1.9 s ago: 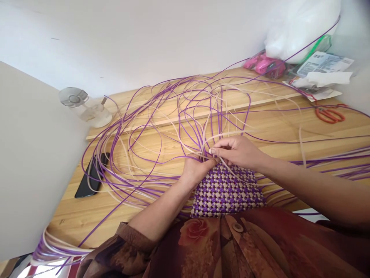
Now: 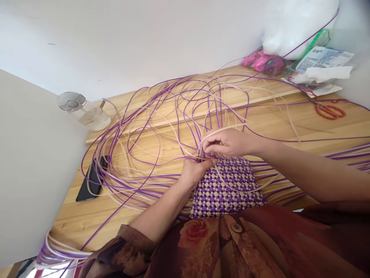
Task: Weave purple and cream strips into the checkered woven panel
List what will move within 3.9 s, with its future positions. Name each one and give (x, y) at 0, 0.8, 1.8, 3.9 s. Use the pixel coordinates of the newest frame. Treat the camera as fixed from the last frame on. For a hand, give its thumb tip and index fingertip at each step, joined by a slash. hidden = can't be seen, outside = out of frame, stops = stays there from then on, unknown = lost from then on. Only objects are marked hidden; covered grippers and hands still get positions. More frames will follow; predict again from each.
pair of cream weaving strips: (222, 175) (221, 172) (216, 162) hidden
right hand: (209, 150)/(209, 155) (219, 154)/(222, 159) (226, 178)/(217, 180) (231, 162)/(228, 167)

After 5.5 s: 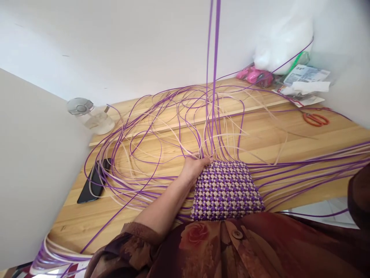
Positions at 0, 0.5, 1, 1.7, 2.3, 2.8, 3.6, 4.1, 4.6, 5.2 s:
pair of cream weaving strips: hidden hidden hidden hidden (213, 158) (218, 162) (217, 167) (219, 166) (217, 130) (206, 134)
pair of purple weaving strips: hidden (170, 150) (175, 147) (174, 157) stops
left hand: (215, 159)/(209, 161) (216, 159)/(210, 160) (217, 159)/(211, 159) (211, 156)/(207, 152) (213, 156)/(212, 158) (213, 156)/(210, 161) (214, 157)/(211, 161) (213, 156)/(211, 160) (214, 158)/(211, 161) (214, 171)/(215, 158)

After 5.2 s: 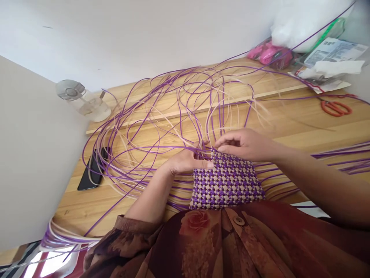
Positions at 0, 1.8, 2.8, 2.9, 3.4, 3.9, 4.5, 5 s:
pair of purple weaving strips: hidden hidden hidden hidden (214, 133) (210, 138) (209, 140) (208, 146)
left hand: (215, 164)/(216, 150) (212, 151)/(210, 152) (187, 109)/(180, 118) (187, 130)/(182, 146) (211, 163)/(207, 160) stops
right hand: (219, 149)/(217, 149) (205, 159)/(211, 156) (205, 147)/(207, 151) (205, 146)/(209, 151) (207, 141)/(210, 146) (203, 143)/(205, 139) (210, 144)/(211, 143) (218, 146)/(213, 147)

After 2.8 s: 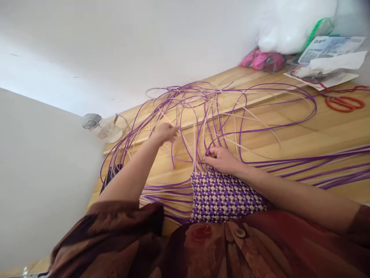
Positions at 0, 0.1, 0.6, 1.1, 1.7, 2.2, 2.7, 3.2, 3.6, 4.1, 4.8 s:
purple and cream checkered woven panel: (227, 197) (227, 198) (227, 195) (224, 194) (222, 195) (219, 195) (220, 196) (221, 196) (222, 196) (222, 194) (225, 197)
pair of purple weaving strips: hidden hidden (210, 144) (207, 150) (204, 153) (204, 158) (218, 186) (217, 189) (218, 190) (216, 187) (221, 187)
left hand: (184, 125)/(179, 133) (185, 144)/(182, 159) (208, 175)/(205, 172) (205, 176)/(205, 174) (207, 177)/(205, 174) (206, 176)/(206, 175) (210, 175)/(208, 172) (212, 174)/(208, 171) (212, 173)/(208, 171) (212, 169)/(208, 168) (213, 167)/(210, 171)
right hand: (203, 159)/(207, 162) (203, 158)/(208, 162) (205, 153)/(208, 157) (200, 155)/(202, 151) (206, 156)/(208, 155) (213, 158)/(210, 159) (206, 178)/(202, 174) (206, 158)/(201, 161) (201, 166)/(203, 171) (217, 168)/(222, 171) (215, 168)/(226, 173)

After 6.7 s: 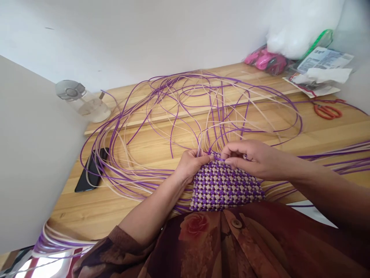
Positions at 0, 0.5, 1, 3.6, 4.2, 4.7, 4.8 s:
pair of purple weaving strips: (217, 157) (211, 150) hidden hidden (210, 155) (212, 158) (213, 162)
left hand: (216, 157)/(209, 159) (216, 158)/(211, 157) (216, 158)/(212, 155) (211, 156)/(207, 149) (212, 154)/(210, 156) stops
right hand: (226, 161)/(227, 164) (214, 150)/(212, 147) (213, 150)/(202, 152) (196, 156)/(198, 158) (212, 163)/(212, 164) (215, 166)/(219, 169) (215, 168)/(221, 173)

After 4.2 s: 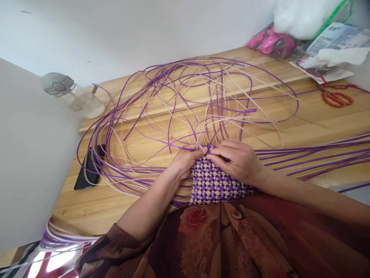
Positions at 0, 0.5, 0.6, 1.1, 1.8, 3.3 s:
pair of purple weaving strips: (209, 150) (211, 153) (212, 158) (212, 160) (217, 158) hidden
right hand: (211, 158)/(211, 159) (214, 161)/(218, 164) (214, 164)/(220, 169) (216, 168)/(220, 175) (212, 143)/(214, 152) (210, 146)/(205, 150)

